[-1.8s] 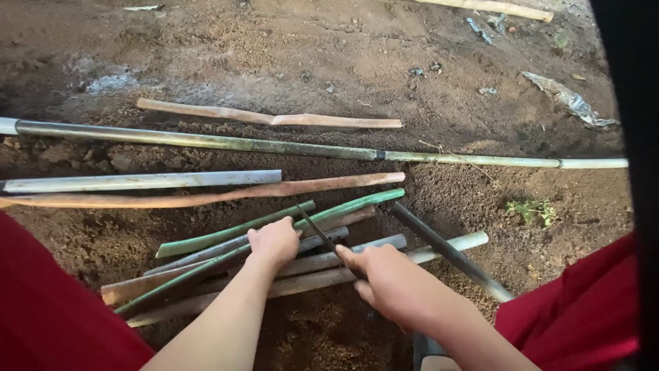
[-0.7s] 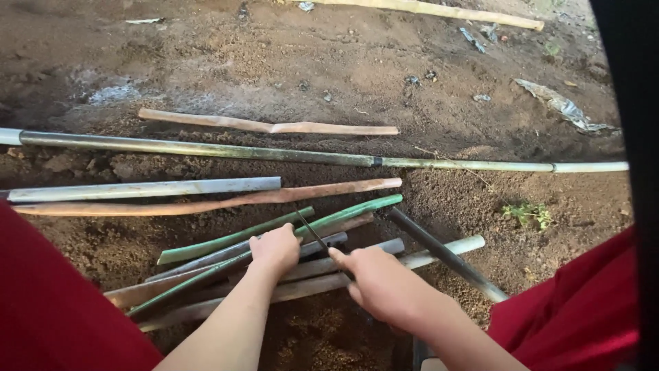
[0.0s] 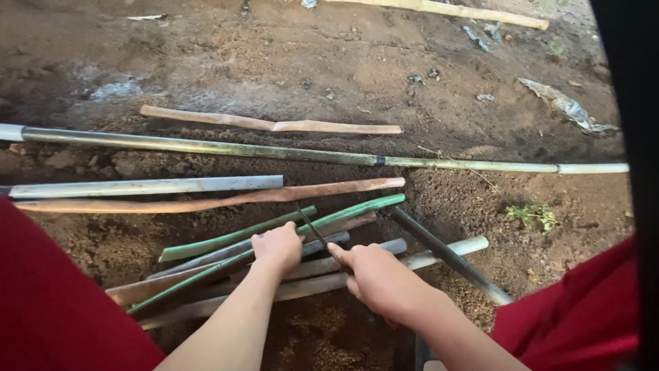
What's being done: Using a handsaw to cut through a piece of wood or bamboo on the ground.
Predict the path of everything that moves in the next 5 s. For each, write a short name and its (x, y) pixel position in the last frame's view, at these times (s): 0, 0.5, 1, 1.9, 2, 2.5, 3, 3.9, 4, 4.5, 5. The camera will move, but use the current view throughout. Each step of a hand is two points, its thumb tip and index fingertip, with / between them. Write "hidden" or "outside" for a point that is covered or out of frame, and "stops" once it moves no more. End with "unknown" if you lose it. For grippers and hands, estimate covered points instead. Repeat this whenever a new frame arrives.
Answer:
right hand: (358, 281)/(333, 250) (359, 282)/(336, 252) (366, 291)/(340, 262) (362, 292)/(339, 258) (356, 280)/(334, 253) (361, 285)/(335, 255) (363, 288)/(343, 257) (356, 284)/(364, 288) (359, 290)/(367, 295) (359, 295)/(375, 303) (351, 280)/(364, 289)

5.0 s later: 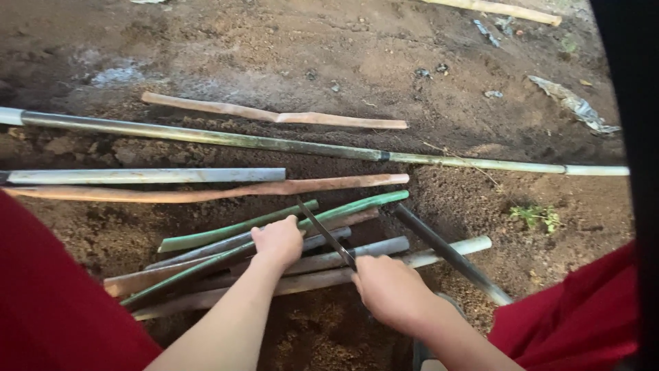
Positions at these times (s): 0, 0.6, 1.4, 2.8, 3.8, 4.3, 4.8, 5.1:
left hand: (301, 231)/(293, 236) (301, 233)/(293, 238) (301, 233)/(294, 237) (298, 233)/(290, 237) (305, 237)/(298, 240) (301, 237)/(293, 240) (291, 241)/(292, 240) (292, 242)/(293, 241)

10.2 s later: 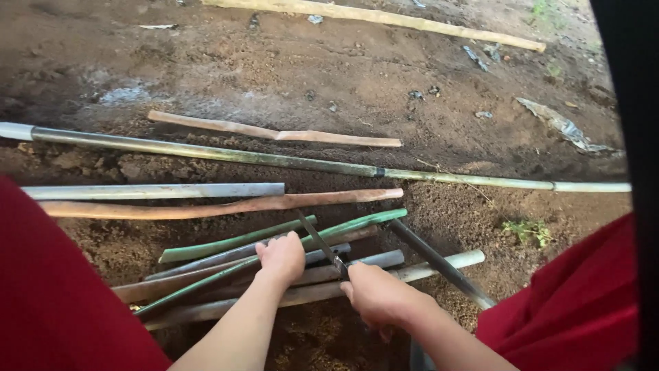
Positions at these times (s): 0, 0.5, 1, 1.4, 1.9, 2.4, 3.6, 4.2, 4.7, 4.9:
small handsaw: (329, 254) (330, 255) (329, 254) (329, 255) (326, 259) (323, 258) (316, 244) (326, 226) (332, 254) (331, 256)
long green pole: (270, 255) (273, 256) (271, 256) (268, 258) (268, 256) (262, 255) (250, 241) (257, 247) (262, 249) (262, 250)
left hand: (292, 252)/(294, 252) (294, 253)/(297, 254) (292, 253)/(294, 252) (291, 253)/(292, 254) (291, 250)/(293, 252) (294, 251)/(288, 254) (277, 233)/(274, 229) (288, 243)/(290, 240) (299, 244)/(295, 243) (295, 245)/(288, 246)
right hand: (348, 291)/(361, 304) (348, 292)/(362, 309) (347, 292)/(362, 309) (348, 291)/(369, 313) (344, 302)/(355, 315) (339, 301)/(351, 307) (347, 296)/(350, 286) (344, 263)/(357, 272) (350, 292)/(366, 297) (348, 297)/(368, 299)

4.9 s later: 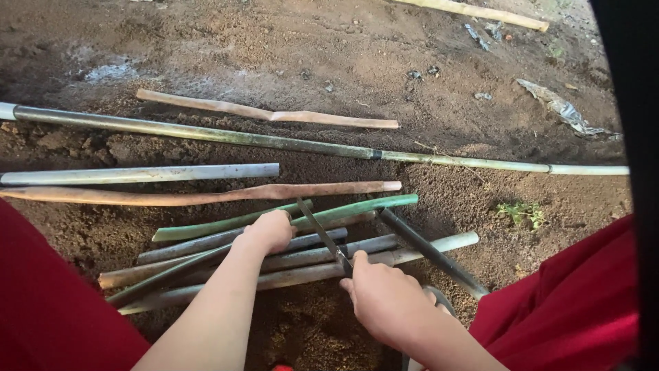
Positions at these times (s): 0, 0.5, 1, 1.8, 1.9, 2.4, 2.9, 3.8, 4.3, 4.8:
small handsaw: (329, 242) (327, 242) (338, 208) (328, 247) (329, 254) (325, 250) (321, 248) (322, 256) stops
long green pole: (258, 236) (262, 236) (256, 209) (253, 243) (253, 244) (258, 245) (257, 246) (253, 247) (255, 249) (260, 248)
left hand: (293, 231)/(286, 232) (282, 235)/(286, 235) (285, 198)/(288, 197) (293, 239)/(287, 237) (295, 239)/(287, 238) (294, 240)/(286, 238) (296, 242)/(287, 241) (294, 239)/(284, 238) (295, 243)/(285, 240) (299, 243)/(288, 241)
right hand: (347, 283)/(366, 285) (359, 294)/(360, 283) (352, 255)/(359, 262) (344, 288)/(356, 289) (343, 297)/(357, 300) (339, 298)/(350, 302) (338, 292)/(346, 300) (336, 303)/(348, 307) (345, 300)/(345, 305) (336, 293)/(346, 301)

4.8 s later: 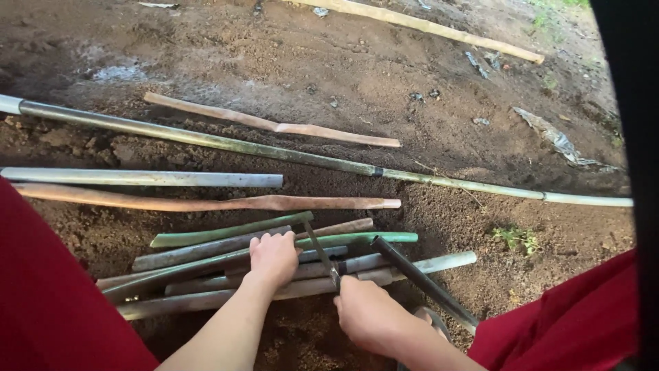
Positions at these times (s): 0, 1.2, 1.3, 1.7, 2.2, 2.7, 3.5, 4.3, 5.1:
right hand: (338, 302)/(347, 311) (342, 310)/(350, 316) (340, 315)/(349, 322) (344, 320)/(351, 325) (338, 301)/(349, 321) (342, 311)/(344, 310) (340, 318)/(345, 317) stops

